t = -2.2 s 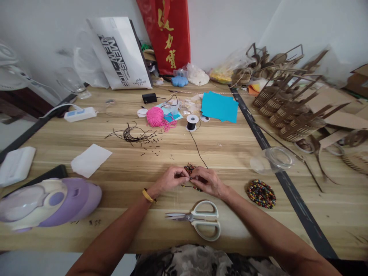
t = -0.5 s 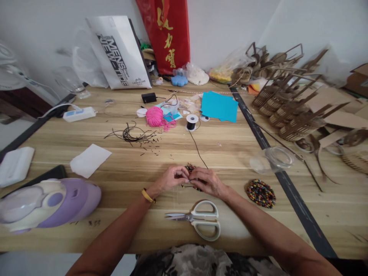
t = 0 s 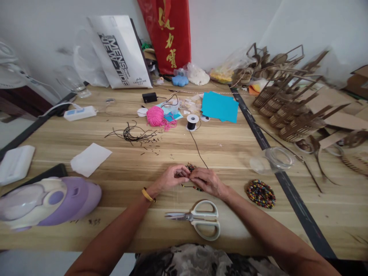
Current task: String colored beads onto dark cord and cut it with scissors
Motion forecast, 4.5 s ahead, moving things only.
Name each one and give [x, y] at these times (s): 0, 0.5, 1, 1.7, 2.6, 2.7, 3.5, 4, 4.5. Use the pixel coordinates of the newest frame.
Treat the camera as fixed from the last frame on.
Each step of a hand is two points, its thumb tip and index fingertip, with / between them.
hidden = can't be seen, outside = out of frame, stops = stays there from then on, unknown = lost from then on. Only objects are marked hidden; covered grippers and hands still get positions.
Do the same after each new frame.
right hand: [192, 181]/[189, 181] [193, 181]/[189, 181] [193, 180]/[189, 180] [192, 181]/[191, 182] [202, 164]/[198, 164] [200, 165]/[196, 165] [197, 169]/[191, 167] stops

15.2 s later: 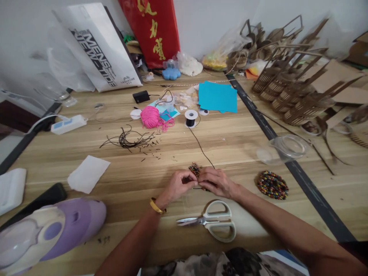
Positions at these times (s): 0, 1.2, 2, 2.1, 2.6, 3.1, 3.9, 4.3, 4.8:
right hand: [201, 185]/[198, 184] [201, 187]/[201, 188] [204, 180]/[202, 183] [209, 172]/[206, 175] [203, 169]/[200, 169] [202, 170]/[201, 171] [203, 179]/[200, 178] [201, 184]/[199, 184] [200, 185]/[199, 185]

